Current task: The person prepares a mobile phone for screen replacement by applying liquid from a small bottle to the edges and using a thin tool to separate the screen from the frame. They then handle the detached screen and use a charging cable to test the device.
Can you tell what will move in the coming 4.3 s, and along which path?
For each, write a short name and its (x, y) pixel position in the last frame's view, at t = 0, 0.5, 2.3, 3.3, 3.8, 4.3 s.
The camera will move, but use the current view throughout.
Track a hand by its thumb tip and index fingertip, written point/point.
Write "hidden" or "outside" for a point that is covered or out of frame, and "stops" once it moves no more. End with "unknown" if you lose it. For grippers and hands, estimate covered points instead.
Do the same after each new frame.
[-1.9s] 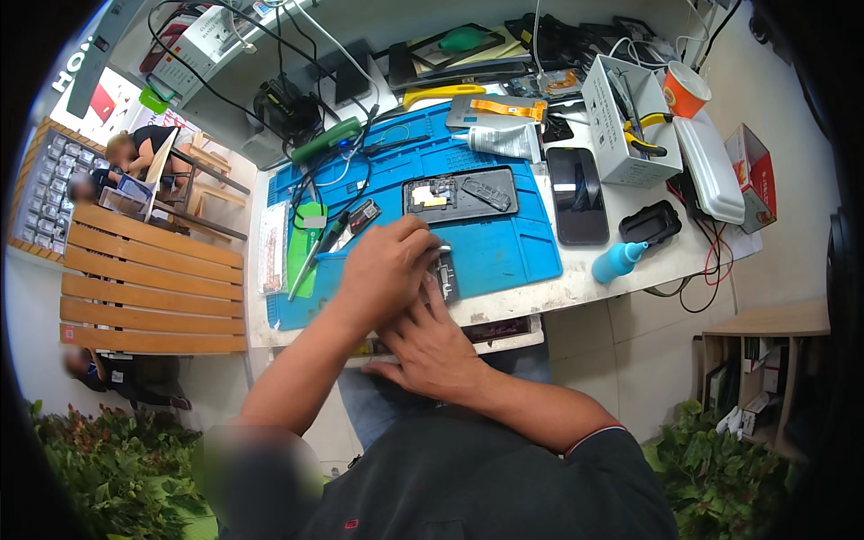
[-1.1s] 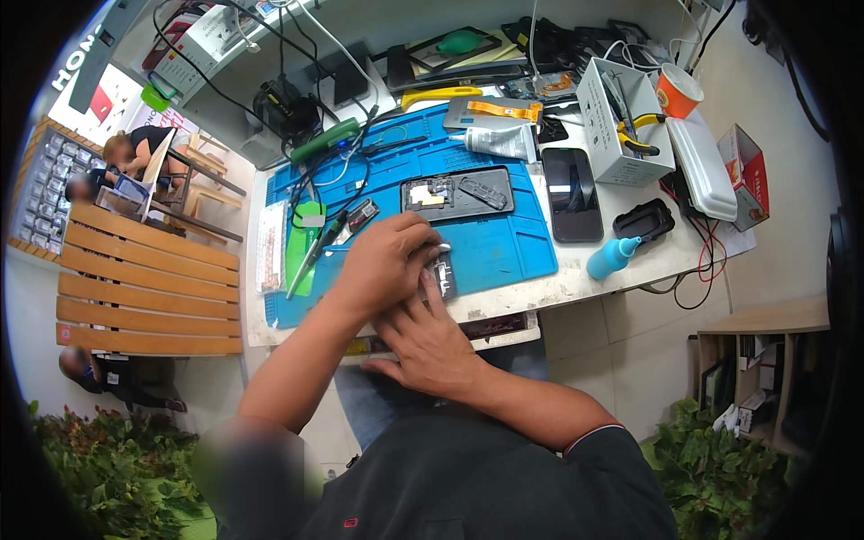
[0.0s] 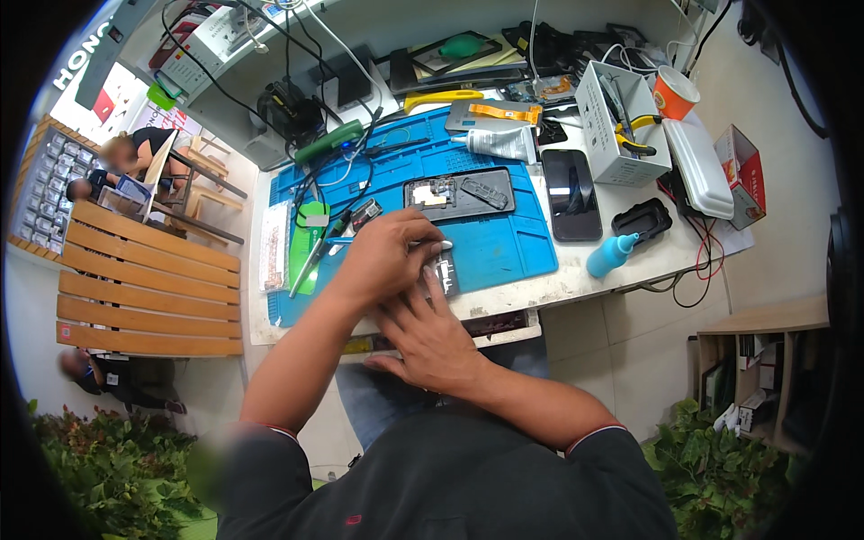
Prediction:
phone frame with silver plate: (435, 274) (435, 273) (414, 274) (437, 274) stops
thin blue-handled knife tool: (343, 242) (341, 240) (293, 266) (338, 254) stops
small white cotton wad: (447, 244) (446, 244) (403, 252) (447, 246) stops
left hand: (428, 251)/(429, 241) (429, 250)/(428, 241) (399, 254)/(393, 246) (434, 249)/(431, 240) stops

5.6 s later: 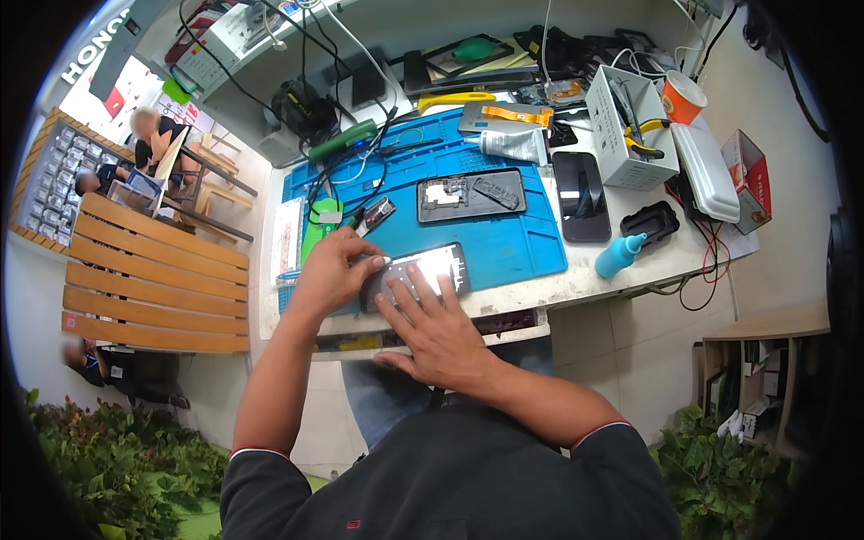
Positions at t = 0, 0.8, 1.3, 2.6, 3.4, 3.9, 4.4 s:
phone frame with silver plate: hidden (443, 268) (415, 275) (444, 272) (433, 271) (438, 273) (419, 284)
thin blue-handled knife tool: (290, 277) (340, 252) (291, 264) (351, 231) (345, 238) (350, 224) (363, 209)
small white cotton wad: (386, 259) (450, 238) (394, 252) hidden hidden hidden hidden
left hand: (386, 262)/(383, 255) (439, 245)/(433, 235) (389, 257)/(383, 250) (432, 256)/(428, 241) (419, 260)/(419, 241) (431, 264)/(429, 243) (431, 260)/(428, 240)

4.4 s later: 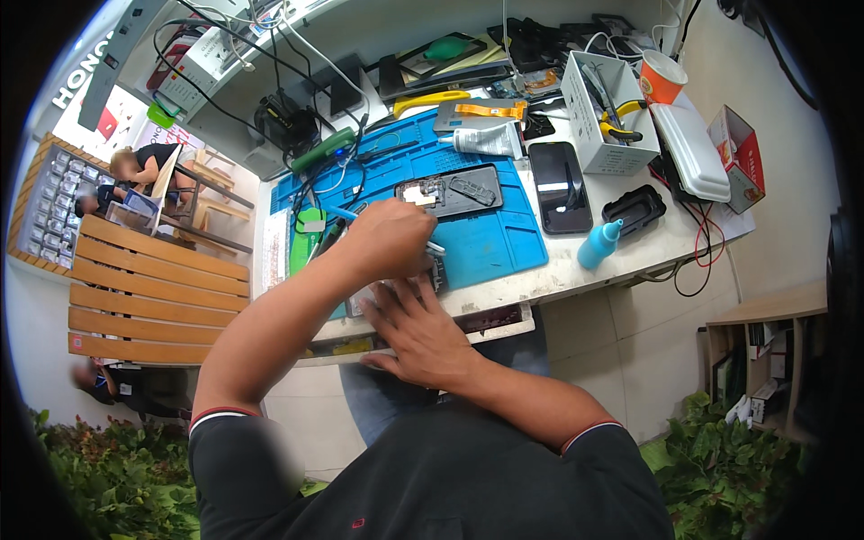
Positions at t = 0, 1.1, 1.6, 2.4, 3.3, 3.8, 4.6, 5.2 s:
phone frame with silver plate: (405, 285) (411, 278) (418, 275) (409, 278) (404, 283) (413, 283) (401, 283) (422, 290)
thin blue-handled knife tool: (347, 215) (372, 267) (381, 258) (361, 254) (304, 269) (322, 265) (289, 280) (343, 268)
small white cotton wad: hidden hidden hidden hidden (402, 261) (425, 256) (389, 260) (449, 253)
left hand: (417, 261)/(413, 241) (390, 280)/(379, 260) (401, 275)/(383, 254) (368, 257)/(365, 243) (394, 268)/(397, 256) (415, 263)/(411, 254) (382, 267)/(376, 259) (440, 259)/(429, 249)
right hand: (364, 360)/(367, 300) (445, 249)/(449, 245) (448, 248)/(448, 242) (444, 305)/(438, 247) (443, 310)/(443, 210) stops

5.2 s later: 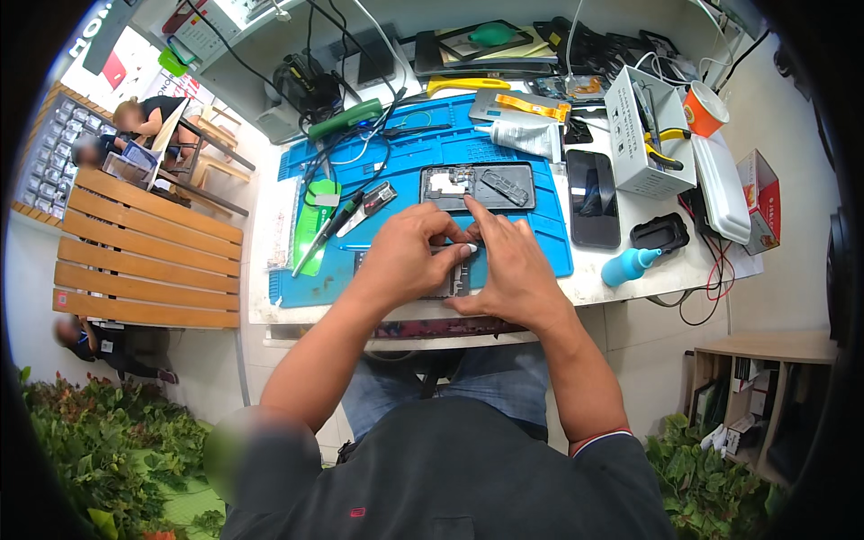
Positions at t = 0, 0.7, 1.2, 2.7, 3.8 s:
phone frame with silver plate: (437, 282) (415, 272) stops
thin blue-handled knife tool: (356, 248) (265, 268) (261, 274) (267, 265) (272, 288)
small white cotton wad: (471, 248) (367, 248) (357, 236) stops
left hand: (462, 253)/(451, 241) (365, 252)/(357, 244) (352, 244)/(344, 238) (361, 248)/(354, 241) (360, 247)/(351, 240)
right hand: (453, 302)/(470, 199) (455, 305)/(461, 218) (459, 302)/(458, 246) stops

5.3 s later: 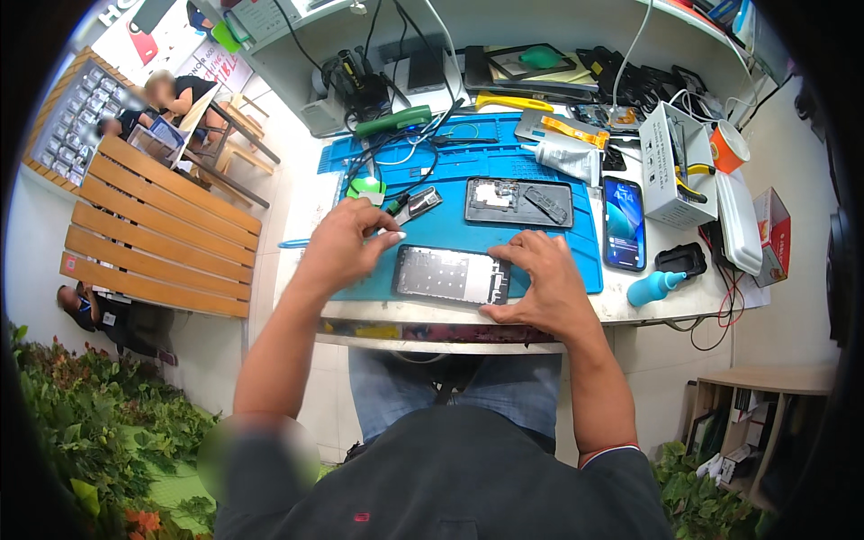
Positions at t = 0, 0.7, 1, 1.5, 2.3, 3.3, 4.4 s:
thin blue-handled knife tool: (296, 244) (304, 239) (316, 233) (338, 223) (303, 228) (362, 216) (307, 235)
small white cotton wad: (401, 235) (395, 243) (442, 255) (432, 252) (392, 245) (451, 255) (391, 252)
left hand: (398, 244)/(392, 237) (387, 250)/(384, 242) (427, 256)/(426, 248) (417, 254)/(416, 246) (383, 251)/(383, 240) (440, 261)/(446, 250) (380, 255)/(383, 247)
right hand: (490, 309)/(495, 254) (478, 307)/(485, 255) (478, 309)/(485, 255) (475, 307)/(483, 255) (474, 308)/(482, 255) (474, 319)/(482, 254) (446, 316)/(470, 250)

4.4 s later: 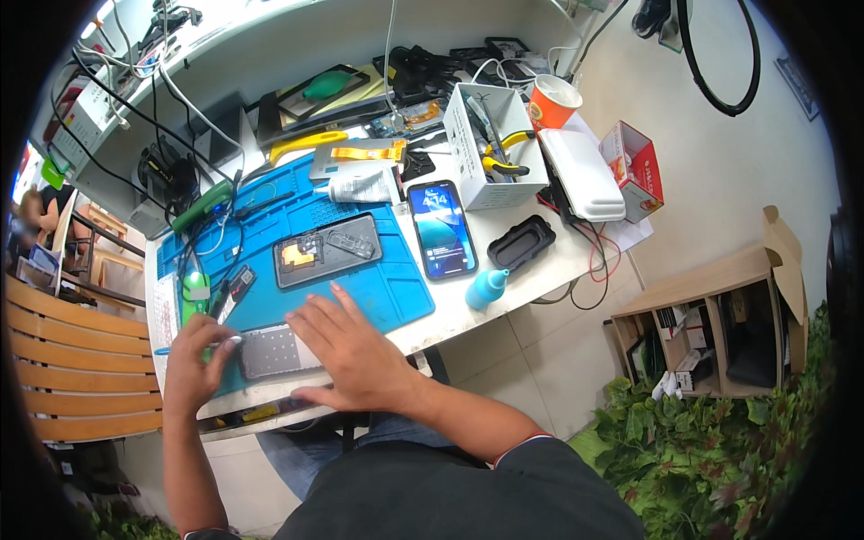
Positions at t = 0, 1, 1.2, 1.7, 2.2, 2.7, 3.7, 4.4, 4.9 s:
thin blue-handled knife tool: (162, 351) (164, 344) (163, 342) (161, 345) (158, 339) (170, 332) (175, 391) hidden hidden
small white cotton wad: (236, 339) (240, 340) (239, 339) (236, 338) (235, 337) (248, 336) (244, 334) (214, 359) (225, 356)
left hand: (228, 346)/(228, 338) (230, 346)/(229, 337) (230, 345)/(229, 337) (226, 345)/(226, 337) (228, 345)/(226, 335) (237, 345)/(238, 332) (238, 344)/(235, 334) (205, 375)/(203, 355) (216, 372)/(217, 356)

